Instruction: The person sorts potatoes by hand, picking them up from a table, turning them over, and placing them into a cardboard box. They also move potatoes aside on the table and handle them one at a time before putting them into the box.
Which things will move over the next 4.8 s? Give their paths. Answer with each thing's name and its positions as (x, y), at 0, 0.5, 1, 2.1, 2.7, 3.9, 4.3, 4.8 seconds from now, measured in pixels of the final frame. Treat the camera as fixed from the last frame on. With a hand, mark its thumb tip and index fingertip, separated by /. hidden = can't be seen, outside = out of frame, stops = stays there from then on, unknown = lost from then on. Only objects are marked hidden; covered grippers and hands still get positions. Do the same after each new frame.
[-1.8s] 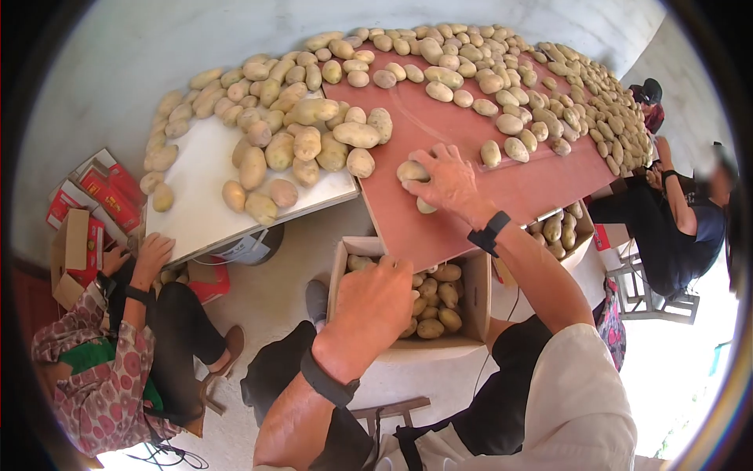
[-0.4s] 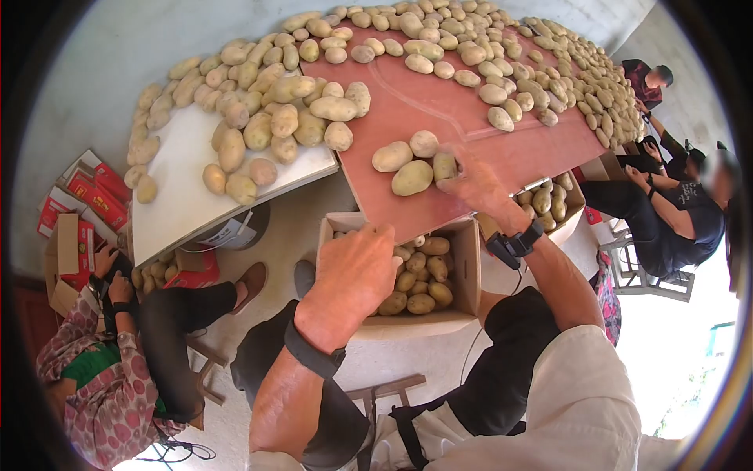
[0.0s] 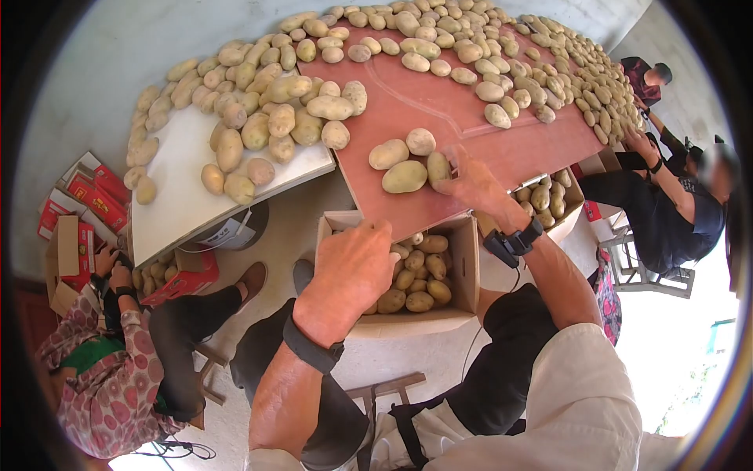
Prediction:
pale oblong potato: (388, 154) (388, 154) (388, 154) (388, 154) (388, 154) (393, 181) (398, 191) (405, 202)
round pale potato: (420, 141) (420, 141) (420, 141) (425, 150) (450, 218) hidden hidden hidden
greenish oval potato: (405, 177) (405, 177) (405, 177) (405, 177) (405, 177) (401, 208) (421, 215) (458, 225)
olive-brown oval potato: (439, 168) (431, 185) (433, 193) hidden hidden hidden hidden hidden
right hand: (436, 186)/(444, 156) (434, 200)/(431, 171) (437, 204)/(433, 176) (427, 156)/(420, 133) (444, 230)/(446, 204) (404, 208)/(390, 167) (430, 219)/(400, 170) (453, 235)/(440, 207)

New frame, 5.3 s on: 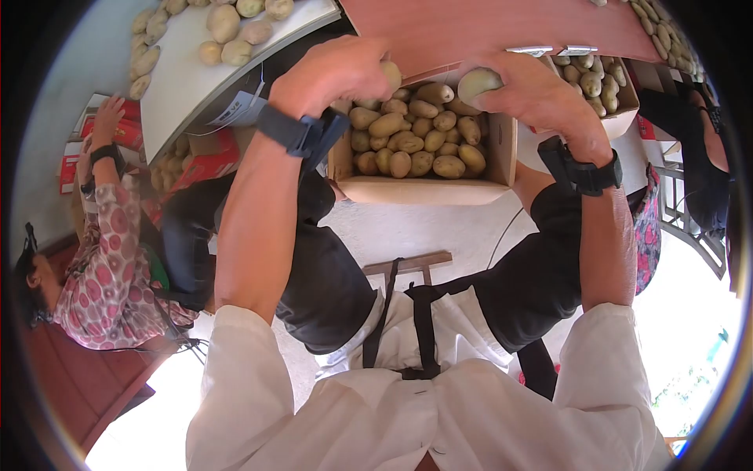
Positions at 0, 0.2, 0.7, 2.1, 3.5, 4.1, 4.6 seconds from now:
pale oblong potato: (388, 78) (358, 116) hidden hidden hidden hidden hidden
greenish oval potato: (478, 85) (480, 92) (472, 108) hidden hidden hidden hidden
left hand: (380, 90)/(376, 61) (347, 120)/(350, 102) (338, 85)/(330, 83) (373, 75)/(364, 69) (355, 50)/(343, 39) (356, 40)/(346, 26) (356, 40)/(351, 24)
right hand: (485, 99)/(472, 77) (487, 104)/(476, 83) (478, 117)/(462, 89) (462, 66)/(457, 49) outside outside outside

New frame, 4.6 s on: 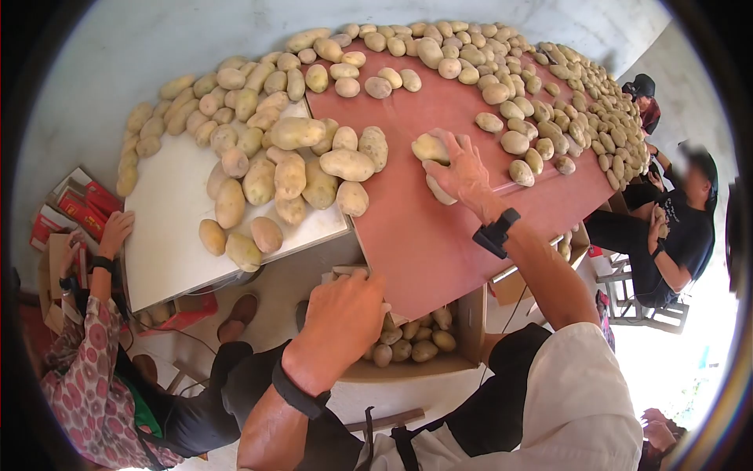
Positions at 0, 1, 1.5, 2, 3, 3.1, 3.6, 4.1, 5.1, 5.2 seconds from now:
large yellow-green potato: (431, 148) (423, 202) stops
tan oval potato: (441, 188) (430, 258) stops
small greyish potato: (378, 87) (378, 87) (377, 88) (380, 94) (486, 198) (487, 208) (477, 230) (458, 226) stops
small yellowish potato: (391, 78) (391, 78) (387, 75) hidden hidden hidden hidden (472, 218) (471, 210) (471, 210)
small pale oval potato: (409, 80) (409, 80) hidden hidden hidden hidden hidden hidden (498, 259) (500, 272)
left hand: (381, 310)/(375, 288) (376, 300)/(367, 281) (363, 291)/(352, 276) (359, 296)/(349, 281) (391, 371)/(378, 354) (391, 376)/(380, 357) (411, 358)/(400, 335) (425, 333)/(413, 308) (422, 331)/(407, 301) (420, 330)/(405, 298)
right hand: (429, 167)/(436, 135) (416, 169)/(416, 150) (376, 83)/(387, 58) (372, 101)/(376, 83) (478, 216)/(484, 187) (479, 225)/(488, 195) (475, 255)/(487, 214) (469, 257)/(479, 213) (496, 260)/(495, 244) (500, 272)/(496, 256)

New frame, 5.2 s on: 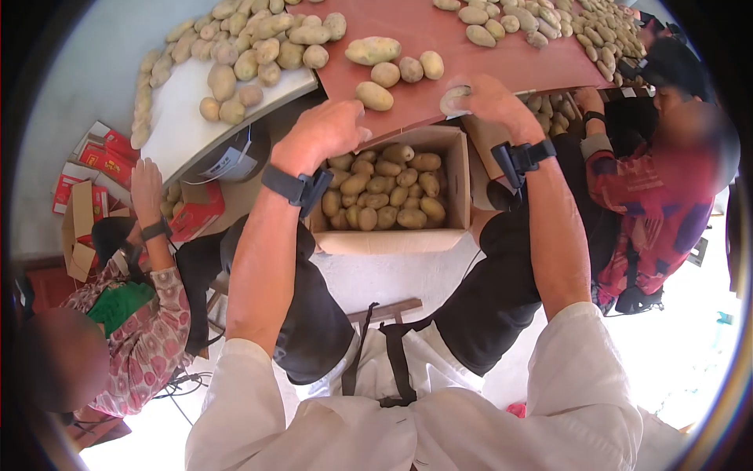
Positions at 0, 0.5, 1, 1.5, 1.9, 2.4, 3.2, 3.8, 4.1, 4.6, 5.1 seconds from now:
tan oval potato: (374, 97) (374, 97) (391, 116) (399, 174) hidden hidden hidden hidden hidden hidden hidden
small greyish potato: (411, 69) (411, 69) (411, 69) (411, 69) (411, 69) (411, 69) (411, 69) (411, 69) (454, 90) (422, 157) (390, 225)
small yellowish potato: (432, 65) (432, 65) (432, 65) (432, 65) (432, 65) (455, 76) (467, 143) hidden hidden hidden hidden
small pale oval potato: (454, 101) (434, 182) hidden hidden hidden hidden hidden hidden hidden hidden hidden
left hand: (366, 137)/(355, 116) (367, 122)/(355, 101) (387, 128)/(391, 102) (395, 179)/(401, 159) (353, 196)/(361, 181) (359, 196)/(356, 178) (359, 186)/(353, 168) (362, 183)/(356, 166) (365, 181)/(358, 166) (360, 175)/(347, 157) (358, 180)/(345, 163)
right hand: (454, 102)/(452, 91) (456, 137)/(456, 137) (454, 118)/(457, 118) (456, 98)/(456, 100) (457, 103)/(458, 104) (451, 86)/(447, 66) (468, 148)/(468, 134) (463, 111)/(469, 101) (450, 97)/(452, 79) (451, 178)/(444, 164) (388, 230)/(388, 229)

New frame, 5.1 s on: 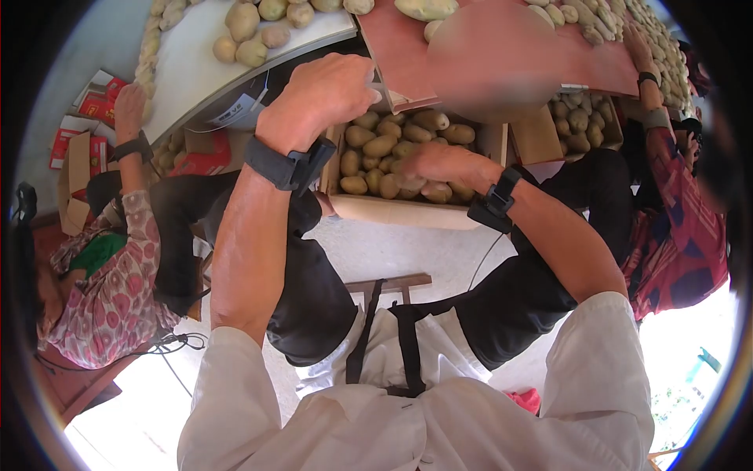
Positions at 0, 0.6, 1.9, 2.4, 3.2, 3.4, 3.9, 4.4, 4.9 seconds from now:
small round tan potato: (433, 31) (433, 31) (432, 77) (410, 176) hidden hidden hidden hidden hidden
left hand: (373, 97)/(361, 82) (366, 90)/(355, 76) (369, 84)/(358, 67) (362, 84)/(350, 74) (360, 88)/(348, 73) (357, 92)/(346, 76) (387, 72)/(377, 60) (424, 28)/outside (421, 11)/outside
right hand: (407, 174)/(406, 176) (400, 155)/(401, 156) (431, 82)/(435, 69) (413, 183)/(411, 162) (423, 154)/(425, 148) (418, 138)/(421, 131) (511, 37)/(498, 30) (561, 33)/(544, 21) (572, 40)/(555, 30)

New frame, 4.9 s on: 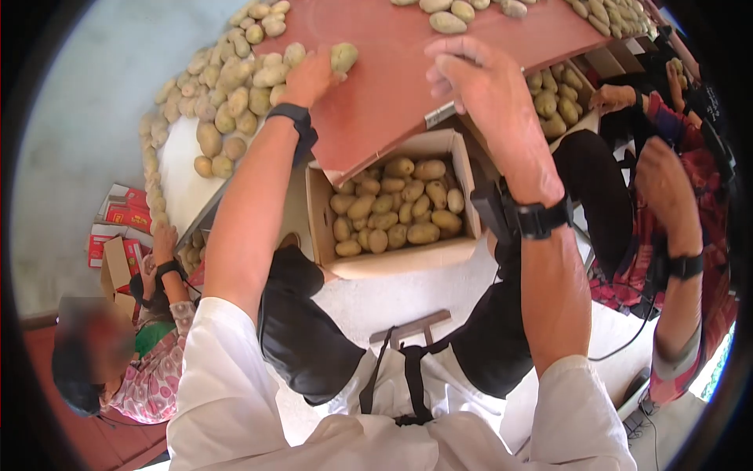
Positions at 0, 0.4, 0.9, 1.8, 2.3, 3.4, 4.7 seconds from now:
large yellow-green potato: (341, 58) (355, 97) (386, 287) (338, 235) stops
left hand: (342, 77)/(326, 54) (352, 118)/(338, 88) (394, 295)/(386, 284) (342, 241)/(345, 235) (349, 255)/(352, 248) (253, 143)/(274, 101) (253, 121)/(280, 98)
right hand: (445, 59)/(432, 55) (440, 66)/(436, 62) (443, 64)/(438, 61) (444, 79)/(438, 82) (448, 91)/(436, 85) (425, 89)/(418, 92) (360, 100)/(358, 88)

